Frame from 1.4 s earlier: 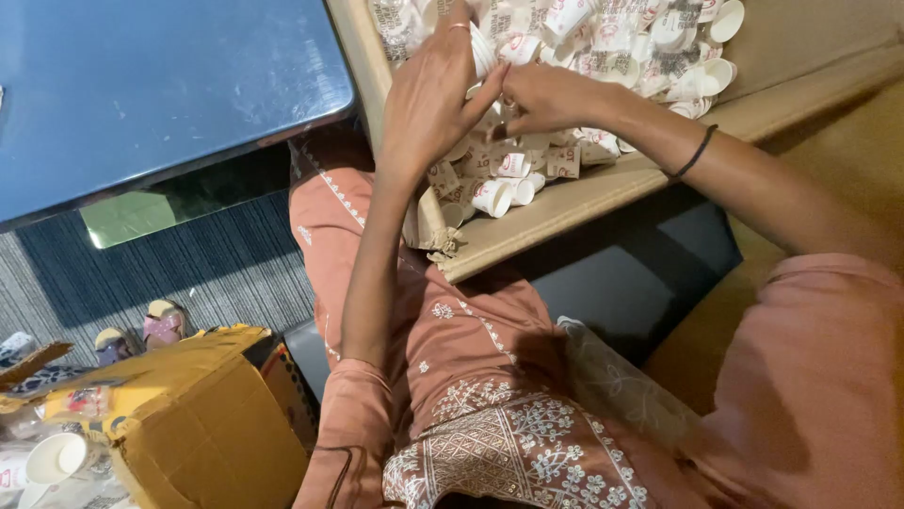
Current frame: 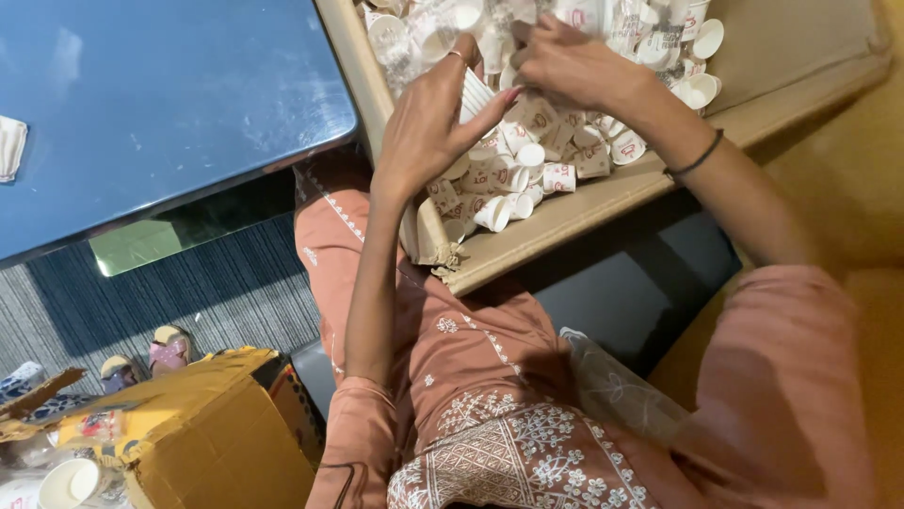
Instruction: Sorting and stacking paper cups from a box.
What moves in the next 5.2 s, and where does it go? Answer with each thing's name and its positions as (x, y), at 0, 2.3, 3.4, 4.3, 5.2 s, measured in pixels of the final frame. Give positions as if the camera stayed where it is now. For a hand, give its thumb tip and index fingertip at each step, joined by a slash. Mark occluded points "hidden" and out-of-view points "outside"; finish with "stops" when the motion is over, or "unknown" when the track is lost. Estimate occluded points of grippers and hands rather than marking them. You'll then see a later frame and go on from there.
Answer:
tall stack of white paper cups: (476, 96) (462, 162) (447, 196) (458, 193) (457, 184)
bunch of printed plastic wrappers: (593, 21) hidden (676, 56) stops
left hand: (514, 100)/(476, 60) (486, 180)/(459, 127) (489, 213)/(400, 122) (493, 215)/(451, 150) (486, 211)/(450, 153)

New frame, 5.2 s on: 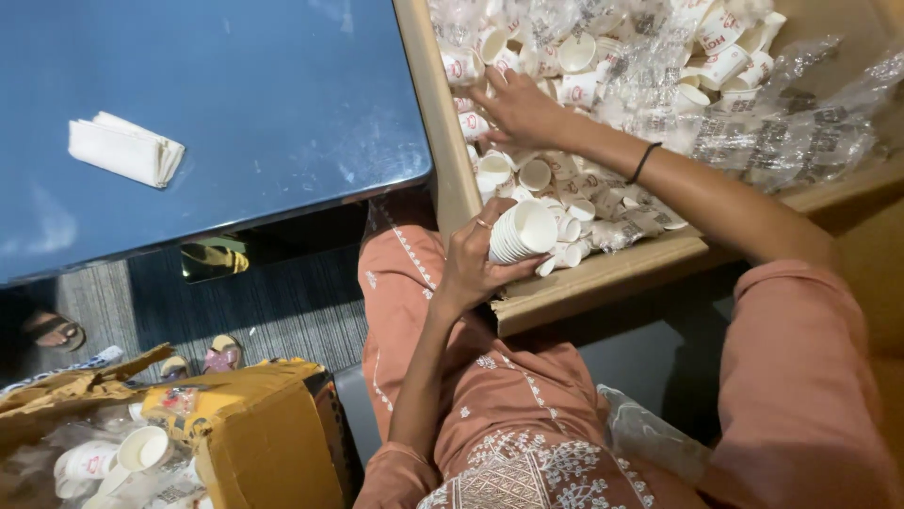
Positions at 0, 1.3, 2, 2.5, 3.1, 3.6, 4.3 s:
tall stack of white paper cups: (520, 233) (524, 241) (502, 156) (510, 165) (509, 168) (500, 155) (505, 160)
white paper cup with red print: hidden hidden hidden (559, 83) (539, 109) hidden hidden
left hand: (543, 260)/(517, 206) (543, 269)/(518, 209) (517, 185)/(477, 135) (524, 193)/(492, 142) (523, 187)/(492, 143) stops
right hand: (484, 136)/(477, 91) (550, 259)/(549, 218) (515, 234)/(515, 211) (570, 93)/(556, 55) (552, 122)/(540, 83) (507, 165)/(505, 136) (519, 151)/(512, 140)

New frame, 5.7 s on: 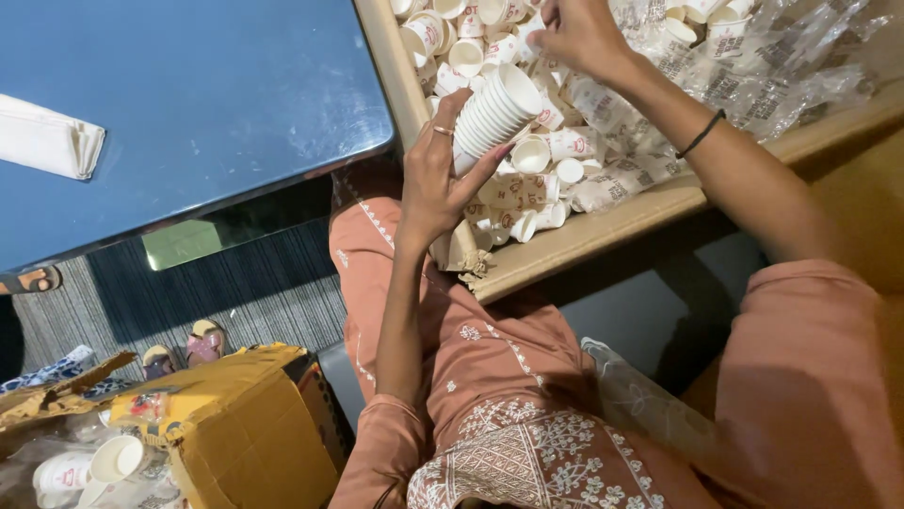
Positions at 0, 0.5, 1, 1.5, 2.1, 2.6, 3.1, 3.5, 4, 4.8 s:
tall stack of white paper cups: (493, 117) (489, 125) (490, 106) (488, 114) (475, 114) (472, 119) (493, 126) (492, 132) (486, 134) (500, 122)
white paper cup with red print: (533, 37) (539, 55) hidden hidden hidden hidden hidden hidden hidden hidden
white paper cup with red print: hidden hidden hidden hidden hidden hidden (592, 48) (543, 103) hidden hidden
left hand: (504, 147)/(468, 91) (507, 156)/(468, 95) (500, 142)/(465, 84) (500, 148)/(464, 92) (481, 153)/(447, 94) (478, 161)/(448, 97) (496, 166)/(466, 106) stops
right hand: (534, 25)/(545, 12) (563, 68)/(571, 20) (528, 68)/(529, 61) outside/(599, 16) (525, 124)/(518, 100) (562, 144)/(537, 119) (636, 56)/(631, 45) (537, 122)/(543, 65) (568, 170)/(528, 54) (529, 110)/(520, 92)

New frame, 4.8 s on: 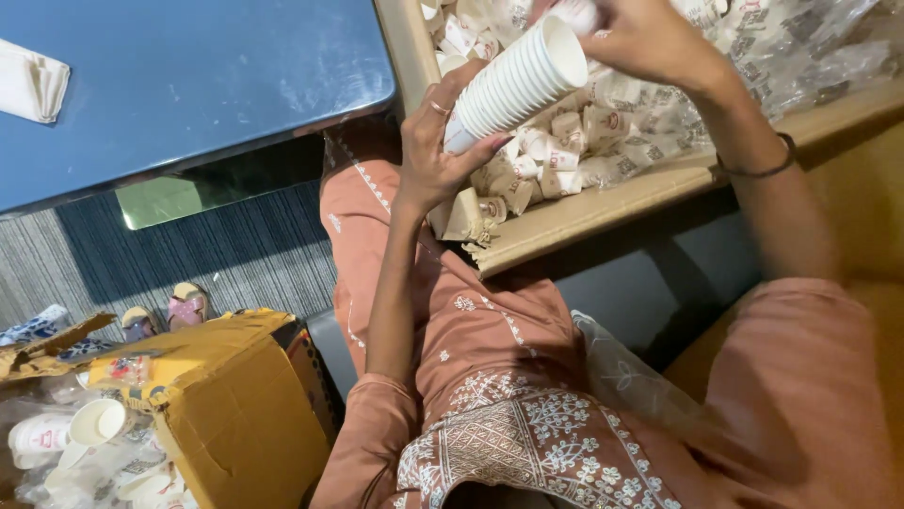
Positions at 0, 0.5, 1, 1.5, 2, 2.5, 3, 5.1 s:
tall stack of white paper cups: (514, 83) (508, 91) (513, 81) (520, 91) (514, 64) (523, 72) (529, 69) (679, 193)
white paper cup with red print: (576, 16) (582, 56) hidden hidden hidden hidden hidden hidden
right hand: (544, 74)/(534, 54) (583, 31)/(552, 46) (540, 70)/(520, 54) outside (540, 116)/(529, 97) (601, 54)/(592, 33) (594, 53)/(578, 43) (768, 239)/(693, 134)

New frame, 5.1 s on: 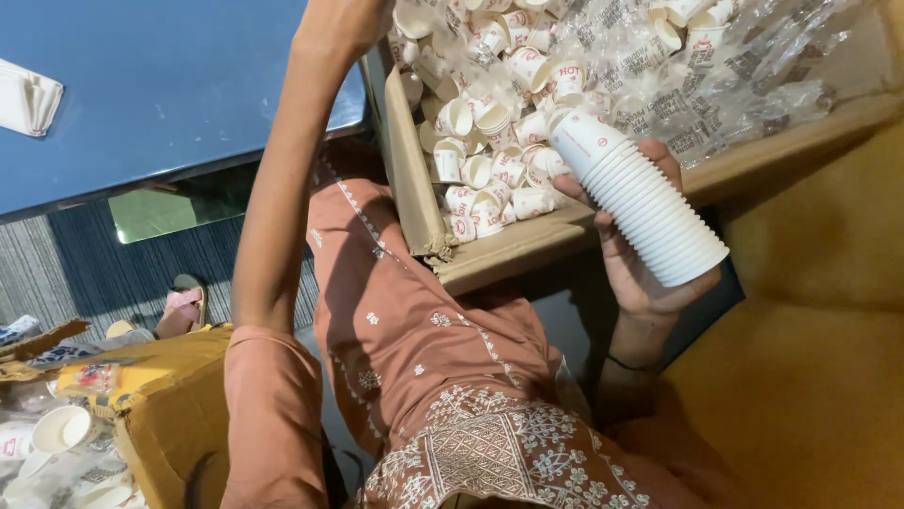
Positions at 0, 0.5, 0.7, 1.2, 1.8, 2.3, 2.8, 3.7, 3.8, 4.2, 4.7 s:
tall stack of white paper cups: (638, 198) (620, 206) (595, 254) (571, 223) (560, 200) (538, 173) (532, 77) (482, 70) (483, 60) outside outside
clear plastic sleeve: hidden hidden (515, 70) (541, 67) (524, 63) (516, 61) (529, 73) (479, 73) (481, 64) outside outside
right hand: (716, 240)/(652, 145) (665, 218)/(630, 155) (614, 204)/(563, 172) (581, 221)/(579, 186) (592, 190)/(585, 176) (575, 204)/(601, 138) (581, 111)/(613, 89) (505, 155)/(514, 123) (489, 172)/(493, 125) (475, 178)/(469, 128) (475, 167)/(472, 133)

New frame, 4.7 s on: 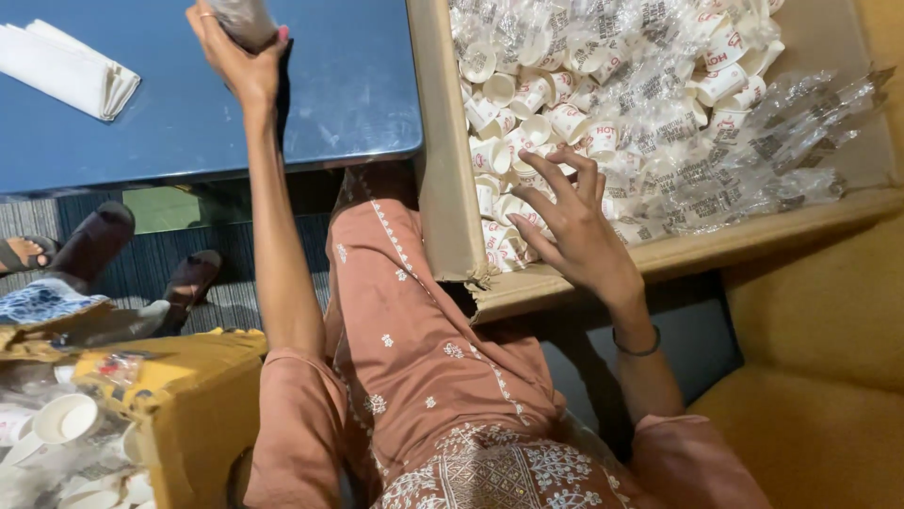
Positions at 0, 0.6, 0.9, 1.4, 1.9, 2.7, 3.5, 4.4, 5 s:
short stack of white paper cups: hidden hidden hidden hidden (549, 81) (546, 84) (546, 94) (533, 93) (509, 140)
left hand: (291, 30)/outside (256, 17)/(171, 1) (325, 133)/(270, 128) (530, 169)/(542, 98) (545, 108)/(540, 76) (572, 97)/(538, 45) (564, 103)/(537, 59) (548, 87)/(537, 76) (526, 159)/(489, 115)
right hand: (516, 219)/(518, 188) (606, 166)/(608, 165) (581, 143)/(578, 120) (543, 119)/(528, 100) (547, 95)/(554, 97) unknown

